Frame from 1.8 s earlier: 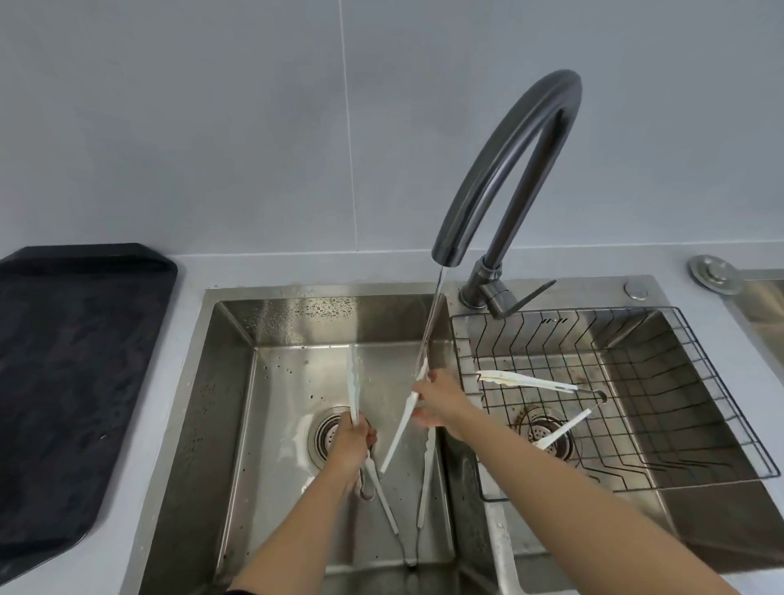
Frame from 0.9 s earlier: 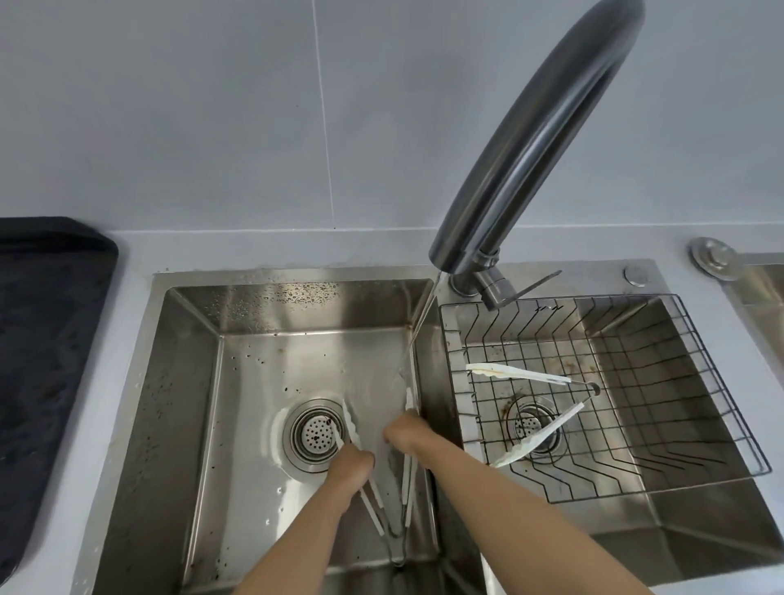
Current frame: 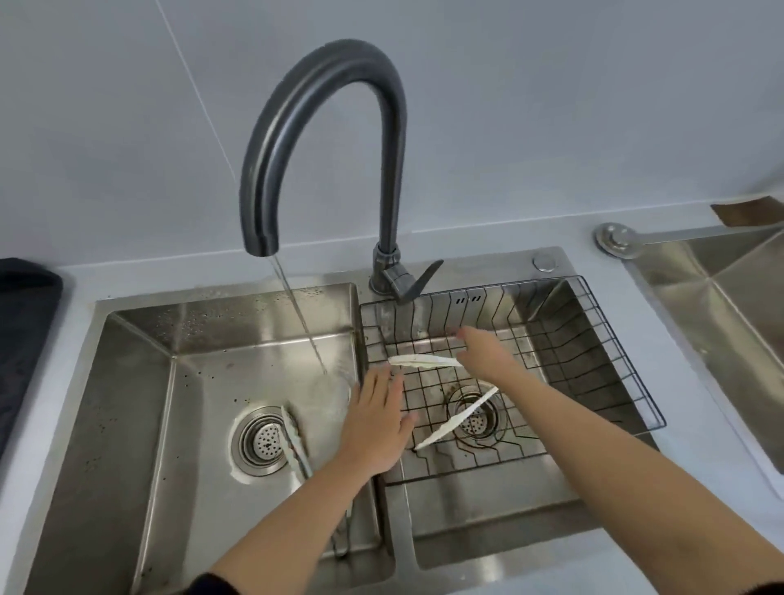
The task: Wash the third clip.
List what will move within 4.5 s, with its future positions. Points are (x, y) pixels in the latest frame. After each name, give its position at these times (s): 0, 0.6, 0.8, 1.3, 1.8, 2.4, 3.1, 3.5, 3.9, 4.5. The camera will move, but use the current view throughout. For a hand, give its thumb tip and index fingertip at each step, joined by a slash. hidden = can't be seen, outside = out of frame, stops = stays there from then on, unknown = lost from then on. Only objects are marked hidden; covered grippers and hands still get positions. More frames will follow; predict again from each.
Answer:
white tongs: (447, 386) (476, 375) (484, 366) (333, 376) (298, 368) (313, 361) (300, 389) (297, 383) (286, 390) (256, 384)
left hand: (413, 403)/(397, 359) (409, 416)/(386, 390) (414, 406)/(395, 365) (366, 409)/(357, 390) (320, 375)/(320, 372) (314, 372)/(330, 369) (309, 384)/(311, 388) (299, 382)/(308, 380) (296, 396)/(290, 410) (241, 362)/(237, 397)
right hand: (463, 351)/(457, 335) (512, 361)/(498, 354) (524, 348)/(510, 347) (390, 382)/(397, 395) (347, 379)/(343, 395) (309, 365)/(309, 350) (296, 353)/(313, 324) (281, 368)/(298, 335) (289, 337)/(298, 315) (307, 355)/(303, 363)

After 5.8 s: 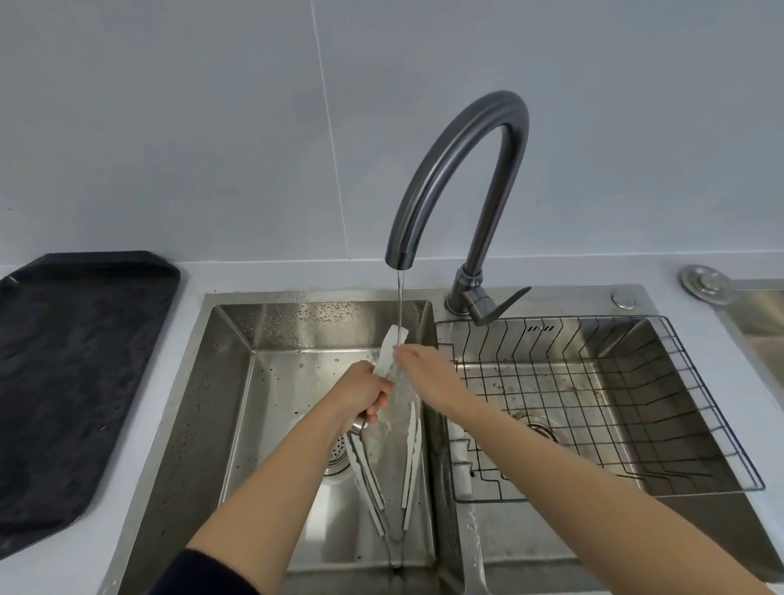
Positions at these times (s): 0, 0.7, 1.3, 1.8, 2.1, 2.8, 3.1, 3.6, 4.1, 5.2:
white tongs: (382, 372) (375, 395) (364, 391) (343, 368) (349, 365) (346, 353) (341, 352) (347, 340) (322, 344) (379, 386)
left hand: (388, 388)/(386, 384) (381, 409)/(377, 406) (373, 410)/(365, 394) (347, 393)/(320, 366) (336, 399)/(328, 396) (343, 380)/(332, 363) (322, 376)/(316, 365) (328, 354)/(317, 350) (294, 350)/(285, 356) (361, 402)/(368, 424)
right hand: (401, 350)/(395, 361) (372, 347)/(383, 322) (397, 334)/(399, 338) (404, 335)/(397, 321) (408, 344)/(401, 327) (374, 351)/(410, 346) (399, 347)/(390, 350) (377, 348)/(412, 345) (378, 349)/(367, 345) (402, 337)/(408, 329)

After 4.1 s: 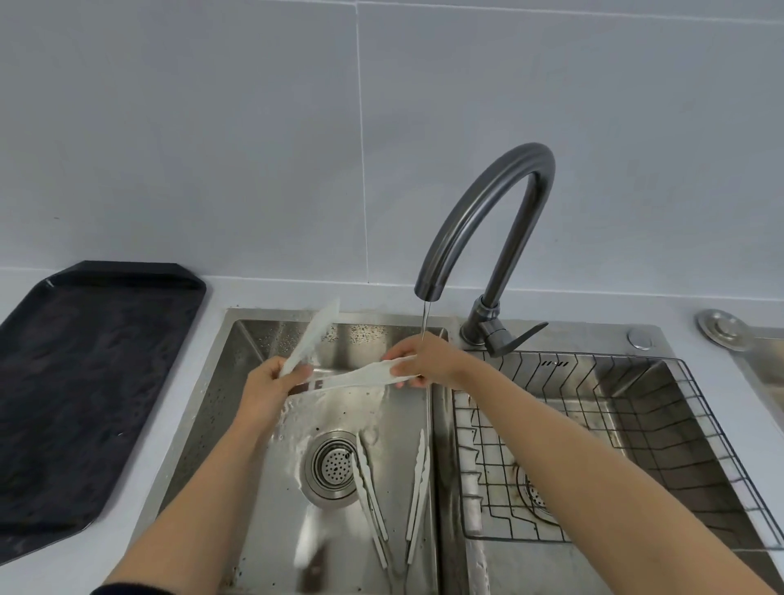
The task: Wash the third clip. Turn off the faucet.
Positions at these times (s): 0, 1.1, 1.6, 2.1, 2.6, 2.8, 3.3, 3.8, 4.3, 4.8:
white tongs: (341, 366) (393, 411) (364, 429) (372, 412) (372, 419) (367, 421) (372, 443) (393, 476) (390, 481) (392, 484)
left hand: (313, 369)/(304, 375) (374, 426)/(381, 449) (356, 433)/(351, 455) (370, 406)/(360, 432) (348, 414)/(360, 422) (332, 418)/(335, 431) (348, 445)/(353, 456) (389, 488)/(382, 498) (377, 493)/(373, 505) (382, 495)/(369, 500)
right hand: (395, 374)/(383, 369) (419, 364)/(425, 356) (411, 375)/(398, 382) (386, 373)/(412, 351) (424, 358)/(394, 341) (415, 343)/(408, 327) (394, 438)/(399, 416) (424, 466)/(412, 461) (415, 489)/(410, 479) (409, 490)/(410, 485)

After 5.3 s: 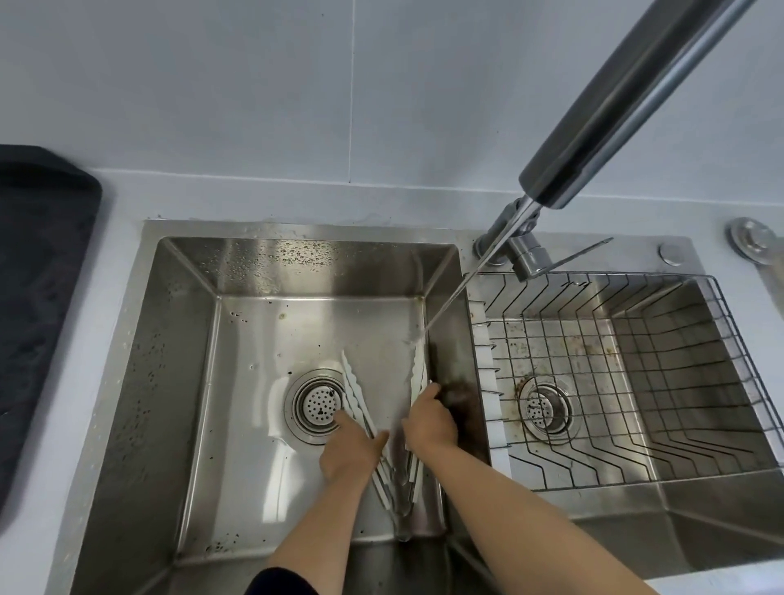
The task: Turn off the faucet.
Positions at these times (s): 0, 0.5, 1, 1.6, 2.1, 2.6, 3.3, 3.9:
stack of white tongs: (388, 436) (391, 430) (389, 353) (387, 367) (400, 361) (461, 344) (485, 368) (423, 383)
left hand: (384, 429)/(343, 421) (382, 427)/(354, 410) (381, 368)/(356, 340) (379, 367)/(367, 331) (396, 364)/(366, 305) (437, 298)/(431, 278) (443, 235)/(456, 282) (418, 346)/(409, 353)
right hand: (419, 410)/(436, 384) (404, 420)/(424, 394) (405, 346)/(430, 317) (411, 274)/(419, 280) (416, 264)/(422, 270) (492, 253)/(509, 277) (498, 309)/(518, 298) (443, 316)/(458, 318)

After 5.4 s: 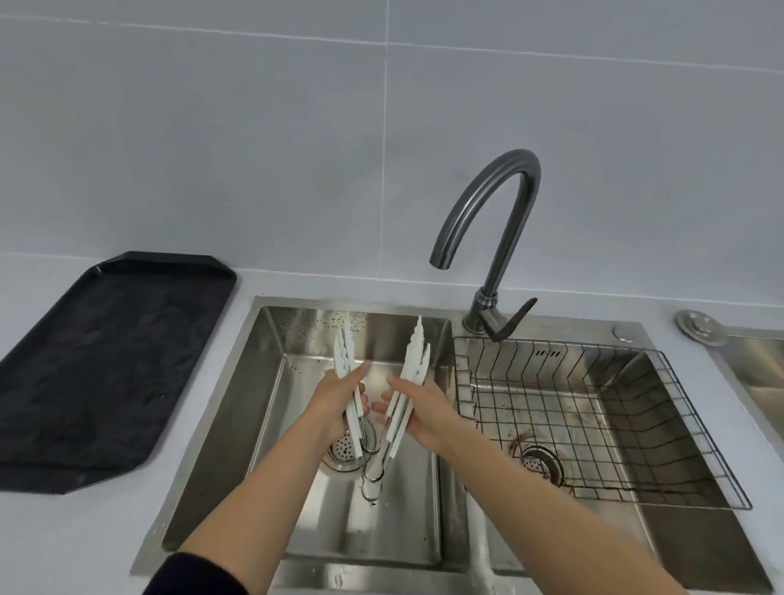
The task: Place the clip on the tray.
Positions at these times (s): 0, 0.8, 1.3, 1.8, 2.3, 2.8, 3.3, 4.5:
stack of white tongs: (377, 400) (358, 463) (360, 470) (318, 454) (115, 360) (84, 378) (92, 369) (95, 329)
left hand: (371, 367)/(365, 372) (344, 442)/(352, 448) (347, 447)/(348, 450) (311, 426)/(311, 428) (106, 353)/(112, 338) (76, 382)/(86, 367) (70, 378)/(83, 366) (42, 398)/(89, 334)
right hand: (383, 381)/(389, 382) (368, 439)/(368, 443) (369, 444)/(369, 446) (332, 430)/(327, 438) (127, 352)/(133, 355) (103, 374)/(103, 373) (108, 380)/(128, 376) (71, 404)/(139, 341)

